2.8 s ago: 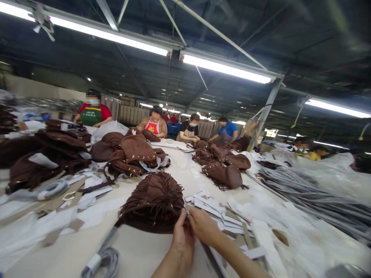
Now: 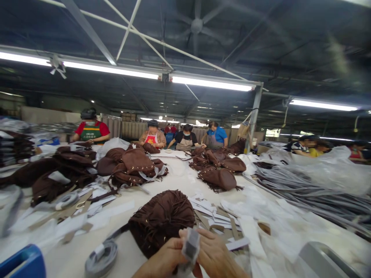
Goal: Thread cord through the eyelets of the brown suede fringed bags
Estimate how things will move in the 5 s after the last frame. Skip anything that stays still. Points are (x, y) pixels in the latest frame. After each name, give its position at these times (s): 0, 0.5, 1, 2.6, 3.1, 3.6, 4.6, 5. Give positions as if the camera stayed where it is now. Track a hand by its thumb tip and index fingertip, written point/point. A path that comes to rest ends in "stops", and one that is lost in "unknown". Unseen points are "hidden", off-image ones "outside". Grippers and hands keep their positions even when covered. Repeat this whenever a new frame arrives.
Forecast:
grey wrapped bag strap: (190, 249) (187, 251) outside hidden hidden (155, 261) (153, 263) (151, 257)
beige and white paper strip: hidden hidden hidden hidden (224, 248) (223, 263) outside outside
left hand: (197, 260)/(201, 276) (189, 245)/(194, 266) (198, 271)/outside unknown
right hand: (191, 255)/(177, 252) (190, 260)/(178, 245) outside/(219, 276) unknown

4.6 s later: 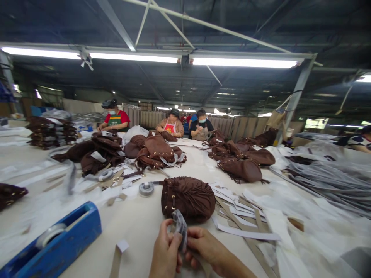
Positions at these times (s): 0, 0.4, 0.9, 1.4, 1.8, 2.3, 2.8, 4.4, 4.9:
grey wrapped bag strap: (180, 230) (177, 226) (177, 223) (176, 225) (176, 226) (178, 228) (180, 232) (179, 230) (180, 228)
beige and white paper strip: (200, 259) (193, 250) (191, 248) (189, 247) (184, 239) (184, 234) (179, 233) (185, 230) (184, 223)
left hand: (184, 229)/(175, 223) (178, 224)/(167, 216) (180, 222)/(172, 226) (179, 226)/(176, 233) (174, 228)/(176, 235) (177, 231)/(186, 235) (179, 233)/(184, 237) (177, 237)/(177, 247) (180, 230)/(179, 242)
right hand: (180, 241)/(181, 246) (177, 231)/(182, 231) (179, 226)/(183, 227) (179, 234)/(186, 231) (184, 248)/(179, 242) (183, 235)/(178, 238) (186, 234)/(180, 242) (182, 232)/(182, 239) (182, 221)/(183, 228)

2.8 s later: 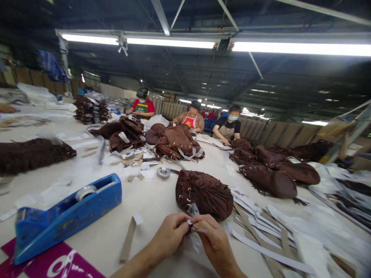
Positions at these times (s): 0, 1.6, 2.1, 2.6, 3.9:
beige and white paper strip: (191, 224) (197, 224) (198, 216) (192, 219) (185, 218)
left hand: (191, 224)/(196, 230) (188, 227)/(187, 236) (193, 221)/(190, 232) (192, 222)/(187, 230) (193, 219)/(185, 228)
right hand: (198, 228)/(192, 233) (195, 225)/(193, 231) (197, 214)/(197, 221) (215, 222)/(212, 215) (191, 217)/(186, 226)

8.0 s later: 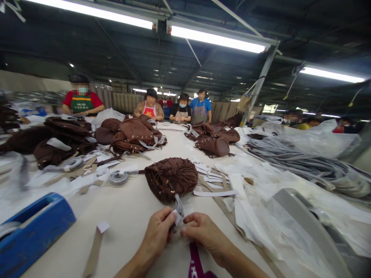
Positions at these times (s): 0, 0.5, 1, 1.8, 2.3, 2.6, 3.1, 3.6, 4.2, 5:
grey wrapped bag strap: (177, 219) (176, 218) (175, 216) (177, 220) (180, 221) (179, 223) (174, 225) (173, 229) (174, 224) (177, 226)
beige and white paper strip: (176, 217) (176, 220) (174, 216) (175, 217) (180, 218) (181, 219) (176, 223) (174, 227) (174, 223) (179, 223)
left hand: (180, 212)/(174, 224) (178, 212)/(176, 223) (175, 210)/(173, 218) (182, 214)/(178, 220) (178, 228)/(175, 218) (173, 231)/(177, 219) (164, 218)/(172, 214) (175, 218)/(171, 222) (173, 215)/(169, 224) (168, 219)/(173, 227)
right hand: (184, 233)/(183, 224) (181, 229)/(177, 218) (183, 218)/(187, 209) (177, 215)/(183, 228) (185, 216)/(186, 229) (186, 218)/(187, 232) (182, 222)/(177, 230) unknown

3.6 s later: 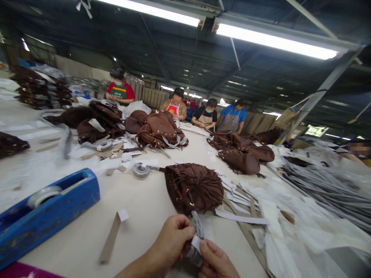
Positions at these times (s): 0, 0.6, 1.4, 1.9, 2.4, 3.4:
grey wrapped bag strap: (195, 246) (196, 239) (201, 244) (206, 246) (212, 232) (204, 235)
beige and white paper strip: (197, 243) (196, 237) (204, 242) (222, 259) stops
beige paper strip with folded white tip: (112, 236) (112, 236) (112, 236) (112, 236) (112, 236) (116, 222)
left hand: (197, 232)/(192, 234) (196, 228)/(188, 235) (190, 231)/(194, 242) (176, 200)/(178, 208) (201, 229)/(209, 223) (120, 220)/(121, 220)

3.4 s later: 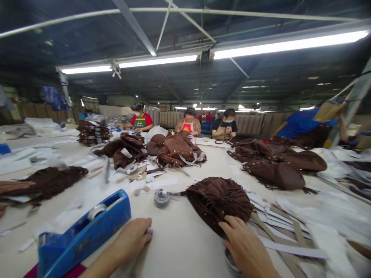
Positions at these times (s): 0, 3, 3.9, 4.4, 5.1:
brown suede fringed bag: (219, 202) (219, 202) (219, 202) (219, 202) (210, 190)
grey wrapped bag strap: (233, 263) (247, 250) stops
translucent white wrapping sheet: hidden hidden outside outside (235, 226)
left hand: (148, 235)/(149, 236) outside outside (200, 211)/(202, 225) (210, 195)/(208, 195)

